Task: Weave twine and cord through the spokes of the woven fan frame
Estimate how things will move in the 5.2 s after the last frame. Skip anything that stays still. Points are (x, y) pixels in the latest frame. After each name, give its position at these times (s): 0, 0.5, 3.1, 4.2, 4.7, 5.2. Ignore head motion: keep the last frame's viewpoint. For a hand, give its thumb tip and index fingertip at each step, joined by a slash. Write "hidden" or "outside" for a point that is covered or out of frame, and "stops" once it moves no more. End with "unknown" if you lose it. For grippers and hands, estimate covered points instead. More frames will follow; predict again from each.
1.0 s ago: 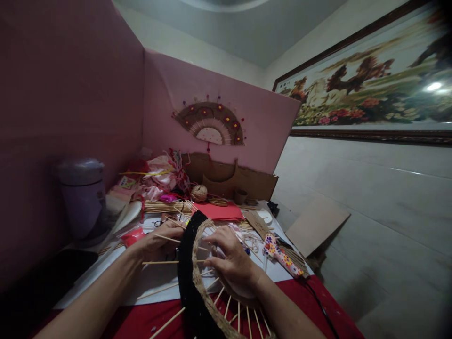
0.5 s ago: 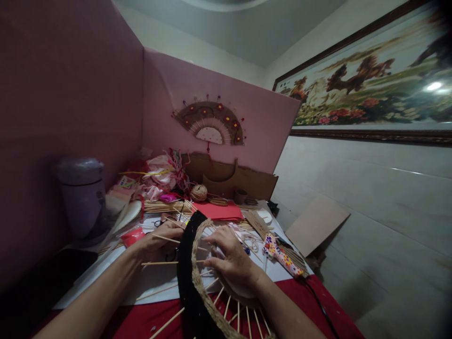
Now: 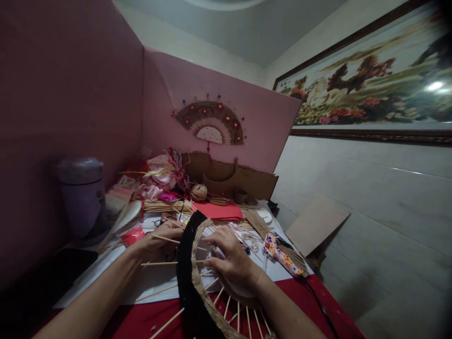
black cord: (162, 222) (162, 222) (175, 248) hidden (163, 236) (163, 235)
right hand: (203, 266)/(202, 243) (204, 266)/(203, 244) (207, 263)/(207, 237) (207, 267)/(207, 240) (206, 268)/(206, 242) (200, 279)/(201, 250)

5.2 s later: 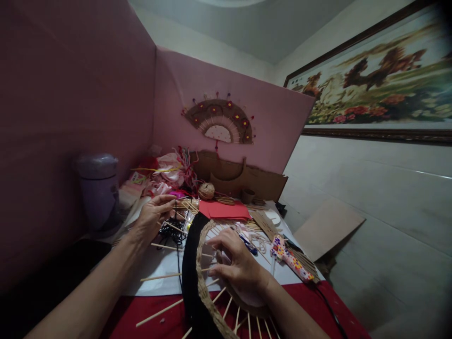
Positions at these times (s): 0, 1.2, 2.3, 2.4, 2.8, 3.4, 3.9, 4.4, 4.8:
woven fan frame with wooden spokes: (202, 283) (205, 277) (194, 287) (195, 287) (198, 287) (195, 288) stops
left hand: (179, 203)/(176, 199) (184, 210)/(178, 217) (180, 200)/(174, 210) (183, 201)/(176, 211) (178, 204)/(176, 207) (179, 206)/(179, 204) (176, 207)/(175, 203) (177, 212)/(176, 208) (179, 217)/(177, 217)
right hand: (208, 276)/(209, 248) (211, 266)/(213, 242) (205, 287)/(202, 256) (206, 286)/(204, 255) (207, 282)/(206, 253) (206, 288)/(203, 255) (203, 297)/(199, 261) (204, 294)/(200, 261) (206, 289)/(202, 257)

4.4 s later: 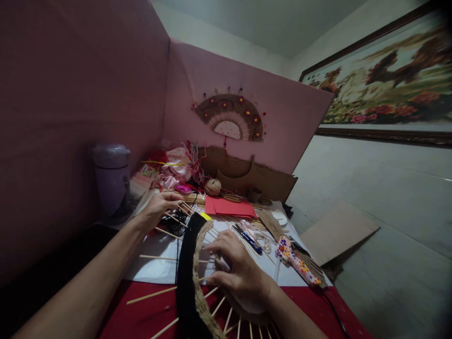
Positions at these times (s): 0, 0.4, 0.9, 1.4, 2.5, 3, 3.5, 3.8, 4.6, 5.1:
black cord: (174, 223) (174, 226) (175, 232) stops
left hand: (184, 205)/(183, 201) (185, 210)/(184, 210) (190, 224)/(189, 221) (193, 211)/(189, 214) (191, 208)/(189, 213) (192, 208)/(189, 212) (193, 209)/(191, 211) (191, 210)/(191, 212) (190, 210)/(191, 209) (187, 211)/(190, 209)
right hand: (208, 287)/(205, 254) (211, 282)/(208, 250) (211, 280)/(208, 250) (211, 279)/(209, 250) (211, 277)/(210, 249) (211, 277)/(210, 249) (211, 277)/(210, 249) (211, 276)/(211, 248) (211, 276)/(211, 248) (211, 280)/(210, 250)

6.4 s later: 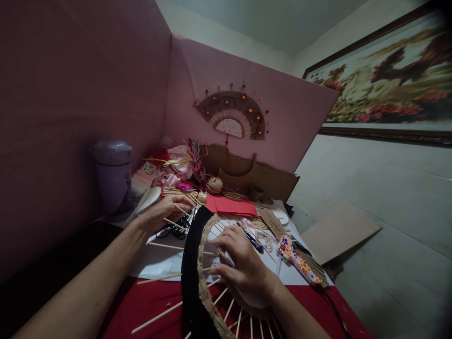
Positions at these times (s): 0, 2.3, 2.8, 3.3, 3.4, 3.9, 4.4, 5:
black cord: (177, 228) (179, 230) (179, 229) (178, 228) (178, 228) (179, 229) (176, 219) (178, 221)
left hand: (192, 211)/(195, 208) (197, 210)/(192, 213) (197, 207)/(193, 209) (195, 204)/(192, 207) (195, 202)/(191, 206) (198, 202)/(195, 205) (197, 196)/(187, 199) (189, 188)/(183, 191)

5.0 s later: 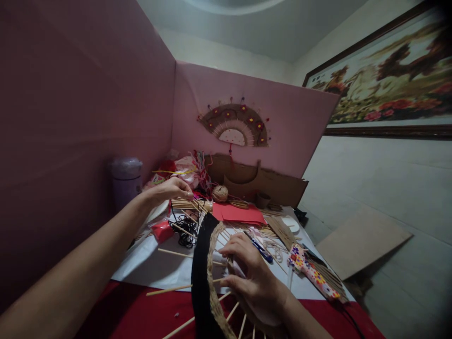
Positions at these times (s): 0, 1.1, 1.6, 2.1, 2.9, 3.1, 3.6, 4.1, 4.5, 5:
left hand: (195, 197)/(190, 200) (196, 210)/(193, 212) (203, 212)/(203, 212) (208, 203)/(204, 207) (201, 201)/(199, 204) stops

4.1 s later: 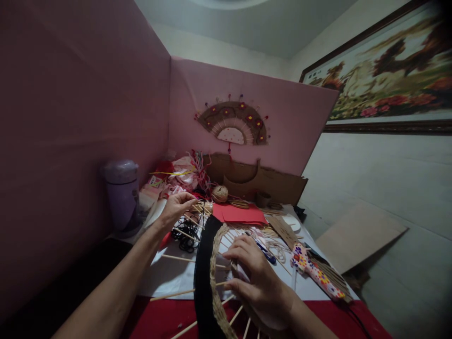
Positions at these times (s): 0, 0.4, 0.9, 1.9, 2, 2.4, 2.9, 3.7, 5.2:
woven fan frame with wooden spokes: (213, 284) (213, 284) (213, 284) (216, 281) (216, 280) (216, 280) (216, 279) (216, 276) (220, 273)
left hand: (201, 201)/(198, 204) (199, 201)/(197, 203) (200, 203)/(197, 206) (207, 220)/(207, 220) (207, 222)/(208, 220) (209, 225)/(209, 226) (209, 225)/(208, 226) (208, 221)/(207, 221) (198, 209)/(196, 212)
right hand: (227, 288)/(224, 262) (227, 286)/(224, 260) (226, 287)/(224, 260) (227, 280)/(226, 256) (227, 279)/(227, 256) (228, 279)/(227, 256) (227, 279)/(226, 256) (229, 276)/(228, 253) (232, 267)/(230, 247)

